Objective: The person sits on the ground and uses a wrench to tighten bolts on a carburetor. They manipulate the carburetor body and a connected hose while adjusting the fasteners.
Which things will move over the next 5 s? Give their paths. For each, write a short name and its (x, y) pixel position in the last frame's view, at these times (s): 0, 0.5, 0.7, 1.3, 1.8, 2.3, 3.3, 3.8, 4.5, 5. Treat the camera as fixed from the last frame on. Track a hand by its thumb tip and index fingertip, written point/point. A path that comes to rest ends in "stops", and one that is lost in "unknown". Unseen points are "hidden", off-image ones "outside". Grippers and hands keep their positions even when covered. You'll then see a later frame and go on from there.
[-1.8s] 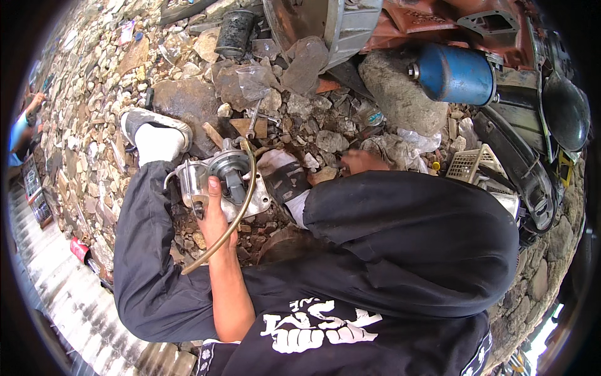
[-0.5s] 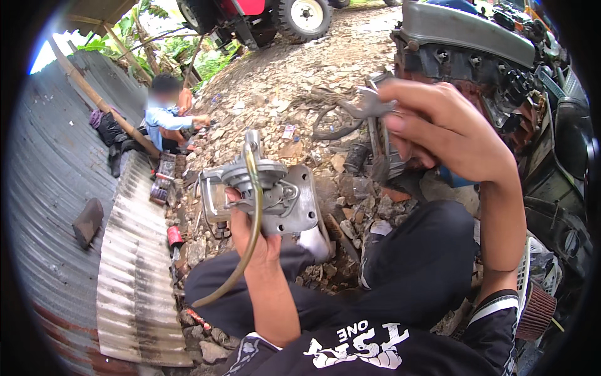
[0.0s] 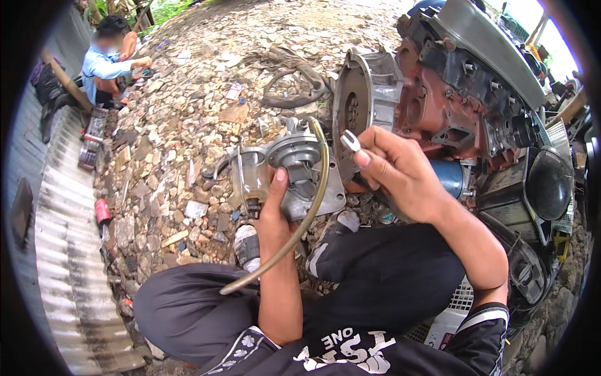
metal carburetor with clear bowl and yellow hose: (291, 174) (315, 149) (312, 151) (321, 196) (293, 198) (276, 198) (283, 195) (283, 203) (280, 204) (276, 210)
silver open-end wrench: (357, 149) (349, 172) (346, 181) (336, 206) (345, 167) (321, 199) (324, 203) (327, 198) (319, 204) (319, 205)
left hand: (275, 171)/(282, 158) (324, 181)/(316, 156) (264, 176)/(302, 152) (281, 178)/(324, 160) (258, 187)/(293, 167) (236, 192)/(267, 155) (249, 203)/(278, 169) (245, 200)/(275, 170) (245, 221)/(262, 180) (237, 220)/(256, 179)
right hand: (358, 157)/(366, 162) (323, 159)/(343, 109) (326, 154)/(338, 114) (337, 191)/(324, 145) (347, 184)/(338, 162) (319, 206)/(316, 194) (328, 208)/(329, 196) (342, 204)/(321, 191) (329, 209)/(328, 197) (334, 215)/(323, 202)

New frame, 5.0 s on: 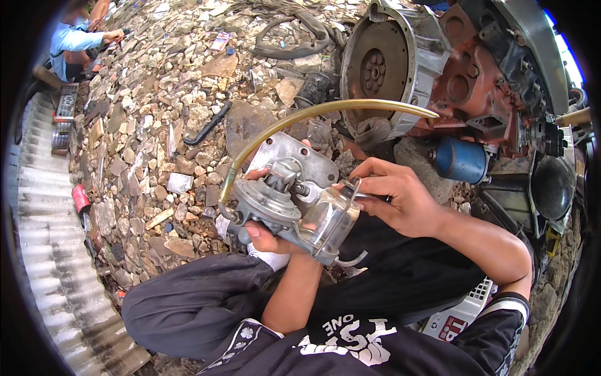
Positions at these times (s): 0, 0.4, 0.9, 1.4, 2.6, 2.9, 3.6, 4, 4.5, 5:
metal carburetor with clear bowl and yellow hose: (288, 204) (285, 209) (295, 201) (279, 209) (270, 206) (256, 206) (272, 208) (293, 204) (269, 213) (283, 211)
silver open-end wrench: (342, 194) (348, 188) (357, 180) hidden (359, 166) (330, 190) (320, 196) (362, 169) (338, 190) (344, 173)
left hand: (238, 224)/(256, 158) (243, 248)/(241, 173) (233, 214)/(269, 158) (241, 240)/(247, 176) (215, 226)/(241, 151) (206, 232)/(216, 164) (230, 246)/(236, 173) (242, 227)/(263, 162) (228, 248)/(235, 178) (242, 254)/(243, 179)
right hand: (360, 206)/(348, 191) (342, 227)/(328, 215) (373, 182)/(368, 168) (354, 220)/(336, 211) (385, 167)/(377, 152) (354, 190)/(346, 179) (339, 203)/(338, 199) (385, 164)/(380, 161) (361, 190)/(348, 185) (341, 219)/(330, 218)

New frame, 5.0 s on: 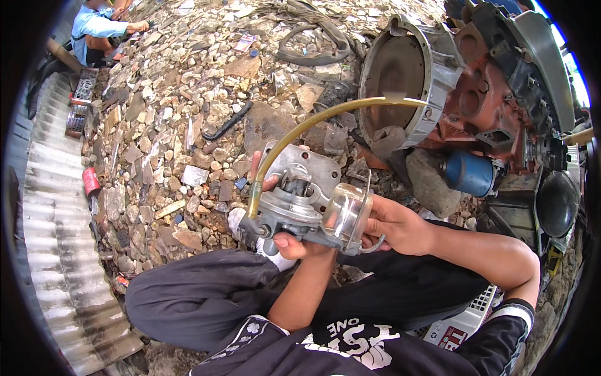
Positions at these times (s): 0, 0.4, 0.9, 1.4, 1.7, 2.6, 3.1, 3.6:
metal carburetor with clear bowl and yellow hose: (302, 203) (314, 200) (279, 199) (276, 198) (281, 199) (288, 200) (281, 205) (282, 205)
silver open-end wrench: (360, 174) (365, 160) (345, 205) (341, 202) (342, 219) (359, 189) (348, 210) (348, 221)
left hand: (260, 240)/(267, 171) (270, 221)/(285, 161) (232, 223)/(246, 168) (236, 219)/(248, 170) (240, 223)/(244, 169) (242, 224)/(252, 165) (240, 235)/(246, 175) (247, 237)/(247, 176)
right hand: (354, 217)/(344, 217) (396, 154)/(387, 150) (368, 210)/(349, 200) (366, 209)/(349, 199) (358, 228)/(338, 211) (384, 193)/(370, 182) (361, 212)/(344, 202) (351, 232)/(336, 231)

